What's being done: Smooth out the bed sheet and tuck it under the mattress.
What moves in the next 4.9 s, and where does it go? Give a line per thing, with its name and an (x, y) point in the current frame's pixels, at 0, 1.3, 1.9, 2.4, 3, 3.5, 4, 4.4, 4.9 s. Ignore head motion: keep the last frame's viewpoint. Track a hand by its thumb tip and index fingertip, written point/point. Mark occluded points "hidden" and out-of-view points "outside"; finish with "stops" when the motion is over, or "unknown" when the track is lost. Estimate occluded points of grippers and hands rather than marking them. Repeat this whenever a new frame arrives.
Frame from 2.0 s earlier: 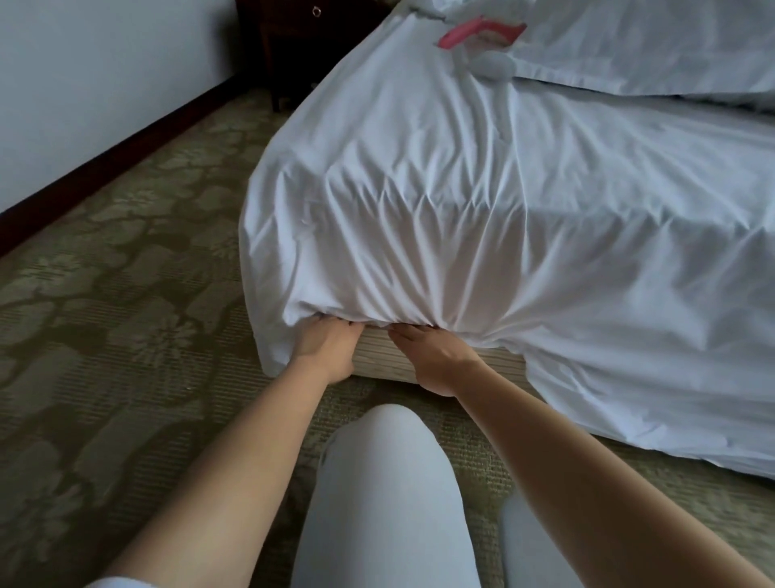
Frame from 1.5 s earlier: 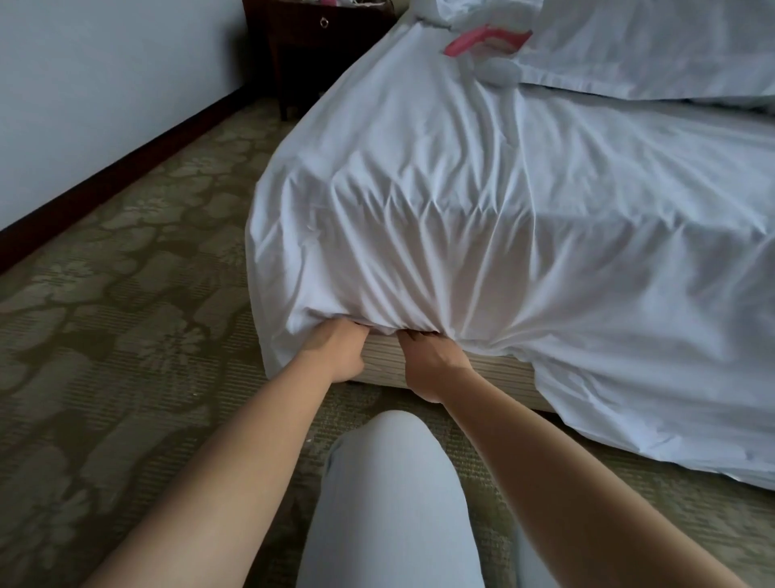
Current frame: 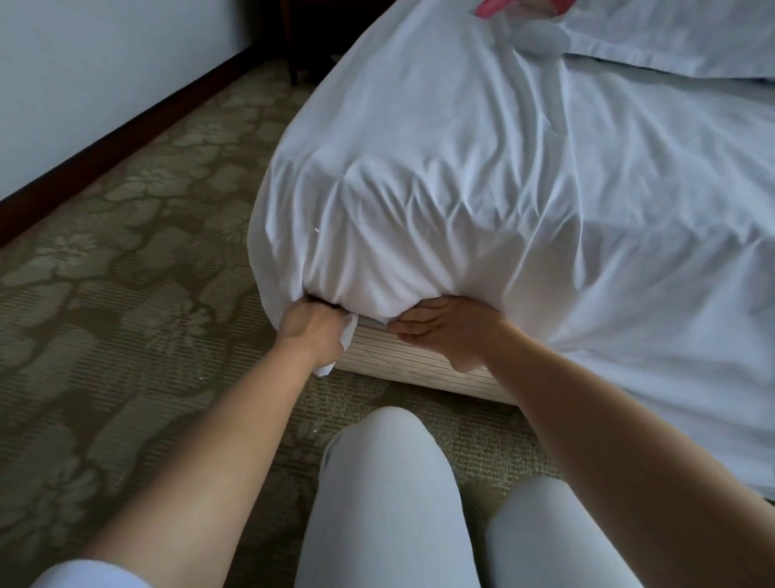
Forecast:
white bed sheet: (527, 212) (553, 223) (568, 220) (550, 223) (589, 230) (635, 242) (627, 245) (629, 247) (612, 237)
left hand: (340, 326)/(343, 318) (340, 356)/(348, 306) (366, 353)/(365, 327) (360, 339)/(352, 333) (355, 360)/(347, 336) (476, 379)/(487, 346) (502, 395)/(530, 346) (501, 383)/(529, 344) (504, 399)/(522, 339)
right hand: (438, 350)/(391, 333) (441, 348)/(406, 333) (448, 335)/(435, 333) (464, 359)/(451, 356) (538, 388)/(504, 343) (606, 406)/(584, 354) (591, 408)/(576, 348) (570, 415)/(553, 358) (556, 379)/(544, 343)

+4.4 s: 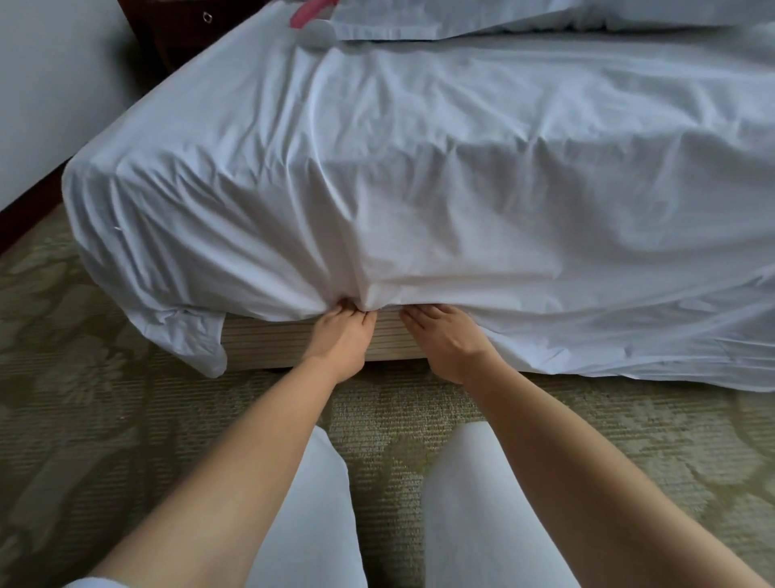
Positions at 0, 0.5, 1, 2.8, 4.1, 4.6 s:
white bed sheet: (424, 188) (415, 184) (436, 186) (432, 182) (465, 185) (477, 187)
left hand: (358, 333)/(377, 293) (369, 347)/(377, 292) (385, 336)/(403, 298) (390, 334)/(408, 305) (443, 348)/(462, 287) (446, 345)/(464, 300)
right hand: (420, 343)/(396, 299) (404, 317)/(394, 290) (469, 324)/(449, 290) (470, 315)/(469, 315) (485, 307)/(484, 303) (511, 336)/(494, 294)

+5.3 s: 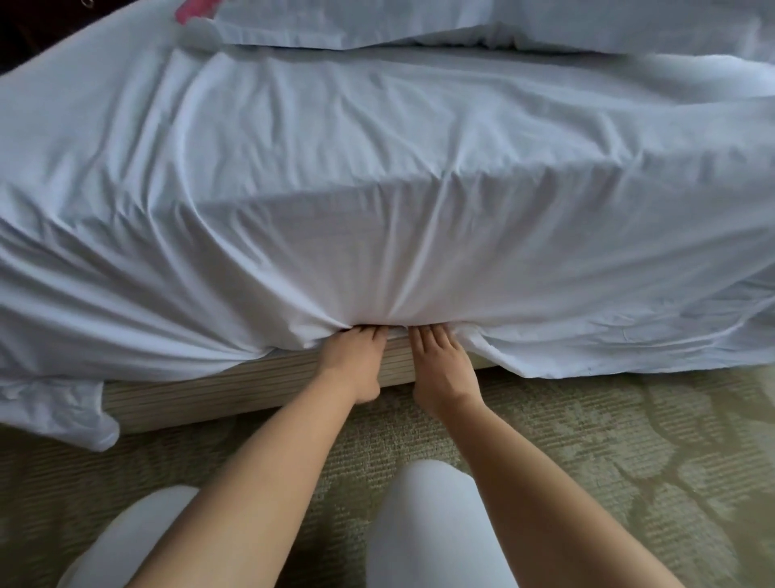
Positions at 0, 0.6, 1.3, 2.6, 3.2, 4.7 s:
white bed sheet: (387, 212) (414, 203) (453, 180) (449, 163) (471, 183) (514, 209)
left hand: (369, 367)/(389, 311) (399, 250)/(403, 189) (393, 195)/(379, 164) (550, 117)/(508, 105) (568, 187)/(565, 142) (494, 314)/(532, 301)
right hand: (420, 367)/(412, 310) (457, 295)/(440, 271) (470, 208)/(472, 157) (577, 205)/(624, 128) (591, 212)/(674, 143) (520, 370)/(537, 328)

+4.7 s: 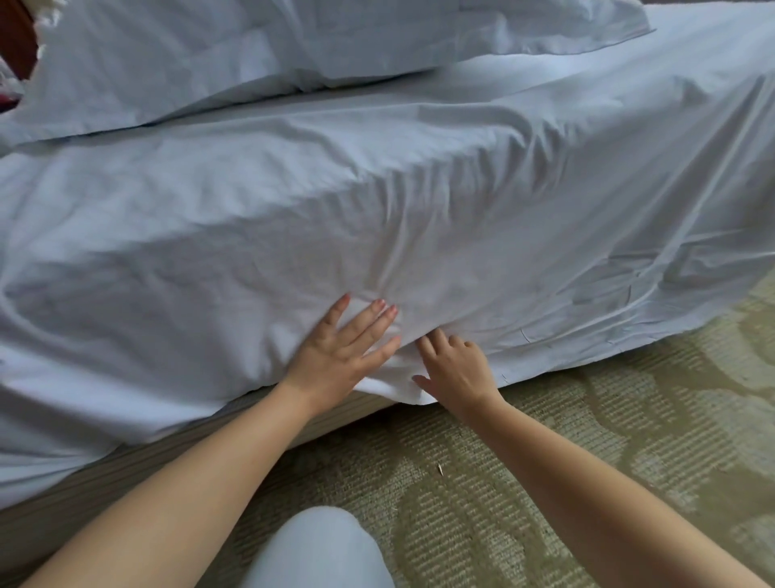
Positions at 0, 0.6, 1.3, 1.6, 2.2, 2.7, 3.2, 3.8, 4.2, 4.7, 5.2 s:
white bed sheet: (363, 236) (367, 237) (377, 230) (389, 226) (412, 215) (417, 210) (433, 206) (427, 206) (430, 211) (431, 208) (439, 208)
left hand: (363, 349)/(396, 326) (373, 361)/(373, 345) (379, 327)/(382, 328) (382, 332)/(386, 339) (404, 322)/(403, 332) (389, 337)/(395, 334) (416, 334)/(428, 312) (423, 339)/(425, 337) (423, 339)/(430, 340) (427, 336)/(479, 326) (426, 338)/(466, 321)
right hand: (421, 399)/(428, 350) (426, 412)/(415, 369) (422, 348)/(421, 341) (450, 375)/(443, 359) (456, 322)/(451, 339) (470, 315)/(469, 308) (487, 269)/(500, 276) (503, 307)/(517, 302) (522, 314)/(507, 321) (499, 317)/(507, 302) (499, 312)/(488, 320)

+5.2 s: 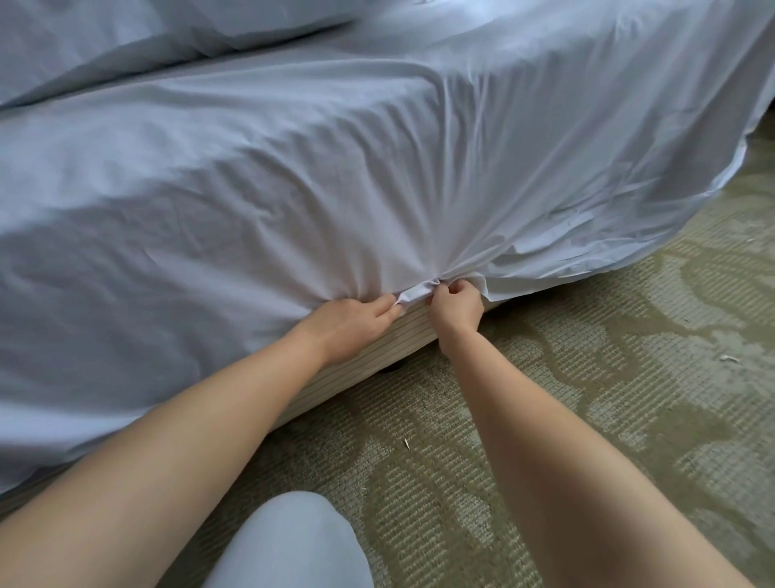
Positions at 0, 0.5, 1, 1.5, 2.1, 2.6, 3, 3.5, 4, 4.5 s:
left hand: (369, 315)/(410, 293) (353, 336)/(363, 330) (368, 342)/(380, 334) (374, 330)/(382, 318) (380, 313)/(388, 311) (360, 319)/(371, 316) (358, 335)/(361, 336) (353, 363)/(367, 346) (345, 366)/(360, 341) (347, 291)/(340, 301)
right hand: (444, 281)/(434, 290) (448, 294)/(438, 292) (442, 322)/(438, 300) (452, 360)/(430, 315) (441, 325)/(419, 283) (426, 324)/(408, 301) (424, 340)/(413, 331) (413, 321)/(406, 304) (413, 307)/(407, 303) (395, 309)/(410, 286)

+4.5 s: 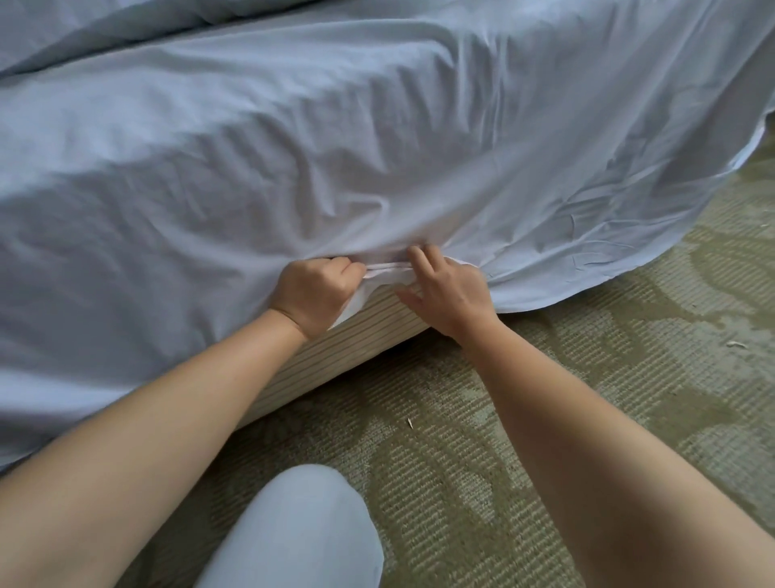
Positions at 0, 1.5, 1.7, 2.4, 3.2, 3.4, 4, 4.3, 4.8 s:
white bed sheet: (375, 164) (373, 157) (368, 159) (372, 155) (362, 161) (362, 161) (351, 165) stops
left hand: (353, 269)/(345, 279) (349, 307)/(357, 305) (354, 308)/(356, 317) (390, 315)/(382, 262) (346, 390)/(333, 322) (355, 339)/(340, 276) (343, 382)/(318, 327) (330, 385)/(318, 326) (357, 343)/(333, 282)
right hand: (401, 288)/(417, 266) (415, 268)/(406, 276) (407, 284)/(400, 281) (397, 272)/(401, 265) (393, 319)/(372, 282) (382, 306)/(357, 265) (404, 329)/(384, 292) (391, 309)/(369, 270) (392, 335)/(374, 301)

